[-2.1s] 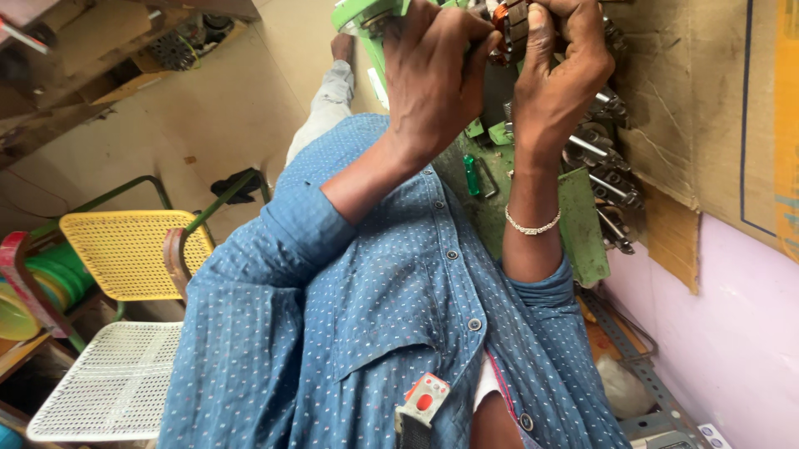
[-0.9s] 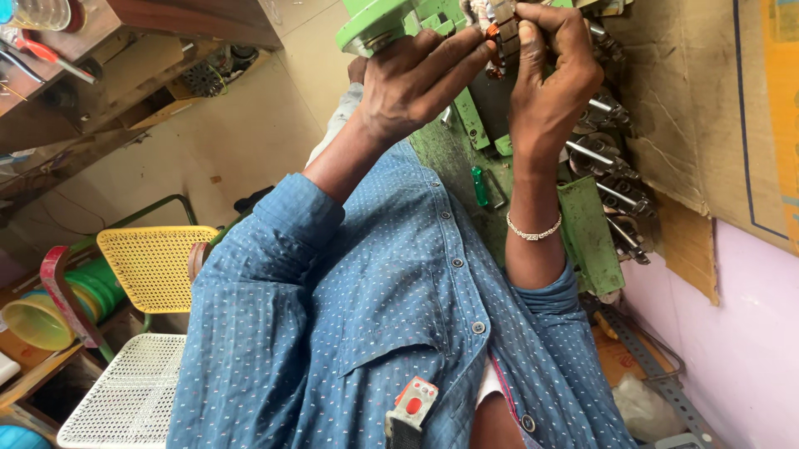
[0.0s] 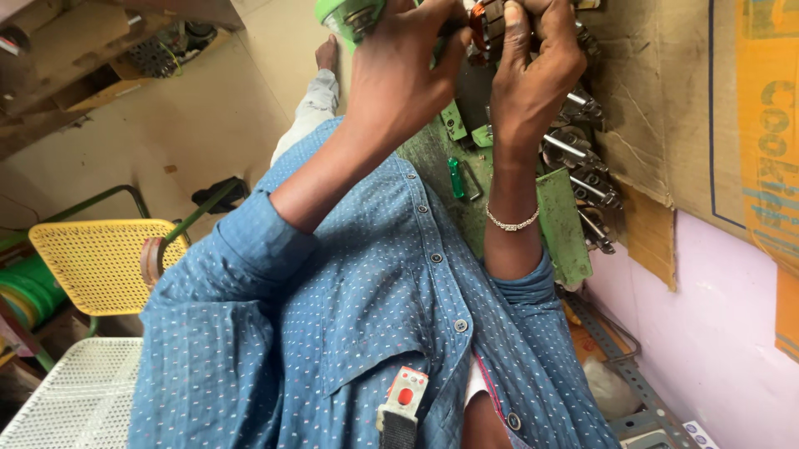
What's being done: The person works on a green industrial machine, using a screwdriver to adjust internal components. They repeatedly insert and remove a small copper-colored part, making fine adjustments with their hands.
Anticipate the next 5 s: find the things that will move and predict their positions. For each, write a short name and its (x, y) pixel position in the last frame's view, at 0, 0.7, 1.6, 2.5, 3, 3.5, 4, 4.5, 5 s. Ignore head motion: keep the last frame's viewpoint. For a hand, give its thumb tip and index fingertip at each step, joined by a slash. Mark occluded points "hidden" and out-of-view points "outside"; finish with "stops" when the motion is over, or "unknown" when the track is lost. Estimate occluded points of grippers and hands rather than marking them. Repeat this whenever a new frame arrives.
copper-wound motor stator: (489, 25) (482, 16) (485, 21) (506, 10) (507, 9) (514, 12) outside outside (511, 7)
left hand: (460, 34)/(459, 16) (463, 32)/(456, 21) (461, 33)/(454, 23) (481, 6)/outside outside outside outside (479, 1)/outside outside
right hand: (512, 1)/(518, 13) (505, 12)/outside (449, 68)/(500, 20) (472, 59)/(536, 20) (477, 39)/(536, 2) (487, 27)/outside outside (485, 3)/outside (502, 5)/(529, 4)

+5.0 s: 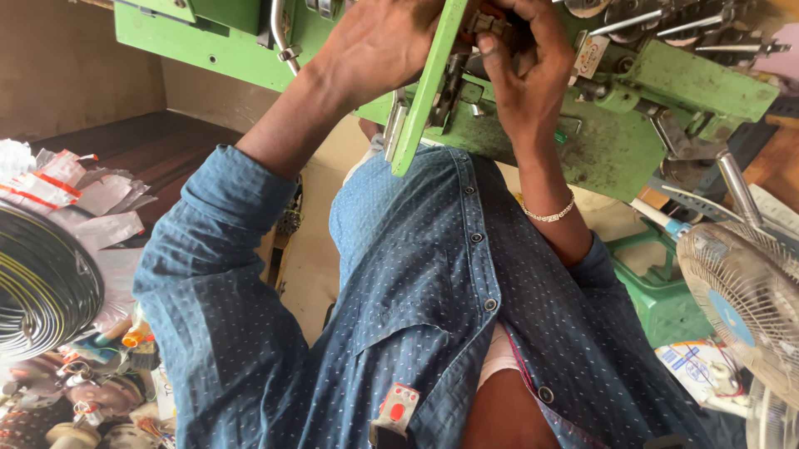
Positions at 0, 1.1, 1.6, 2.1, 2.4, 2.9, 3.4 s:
left hand: (453, 35)/(454, 7) (472, 63)/outside (444, 61)/(457, 5) (462, 69)/(479, 0) (472, 51)/(475, 11) unknown
right hand: (483, 39)/(499, 7) (490, 69)/outside (494, 58)/(509, 3) (470, 62)/(498, 14) (476, 58)/(505, 14) (538, 89)/(531, 72) (478, 132)/(501, 87)

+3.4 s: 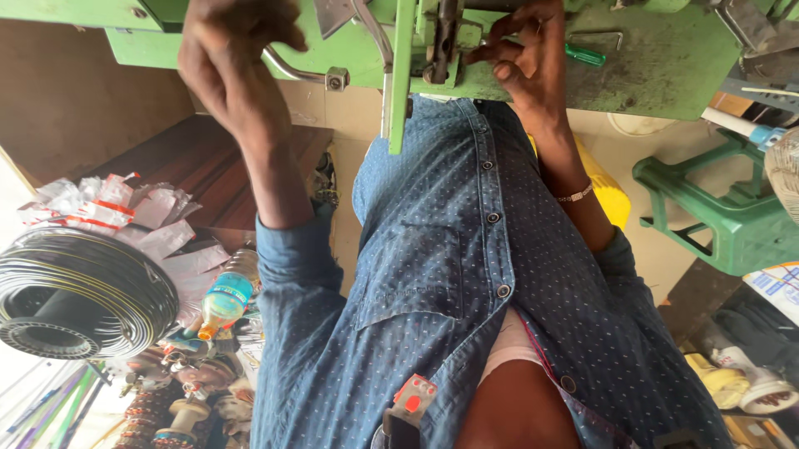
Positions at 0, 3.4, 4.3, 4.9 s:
left hand: (218, 35)/(250, 13) (536, 101)/(527, 131) (531, 109)/(515, 125) (519, 102)/(499, 80)

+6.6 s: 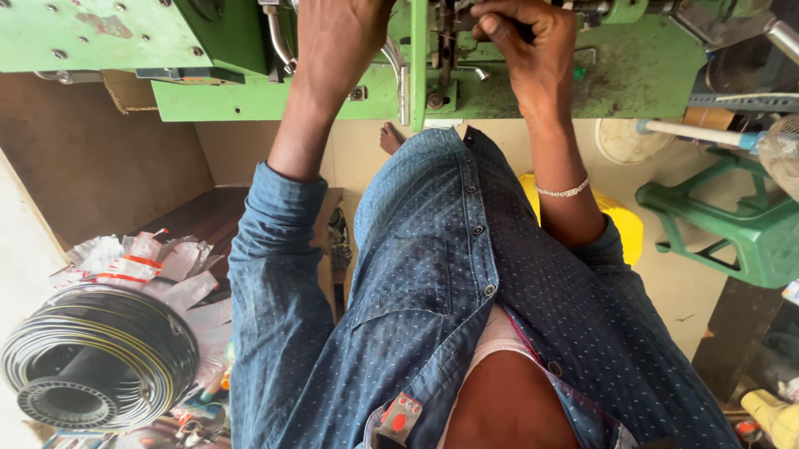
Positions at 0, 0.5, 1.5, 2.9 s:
copper-wound motor stator: (464, 11) (468, 19) outside (480, 6)
right hand: (479, 18)/(477, 11) (481, 15)/(478, 14) (484, 7)/outside outside

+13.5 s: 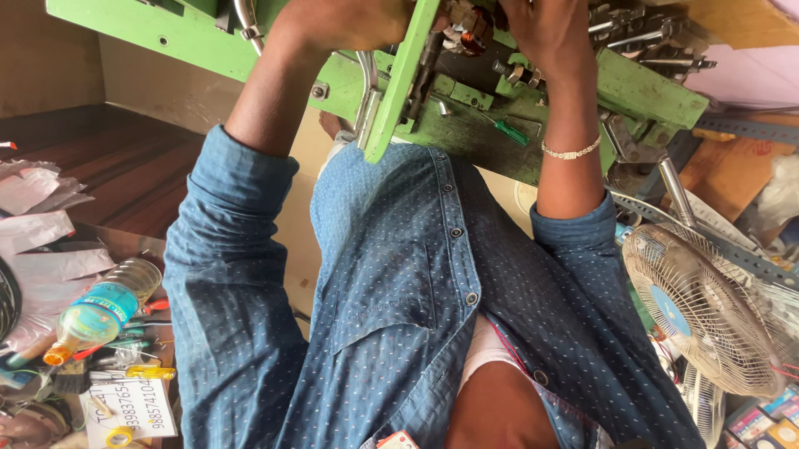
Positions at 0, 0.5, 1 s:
copper-wound motor stator: (468, 25) (486, 27) (481, 25)
left hand: (406, 27)/(414, 23) (450, 19)/(452, 12) (452, 24)/(446, 9)

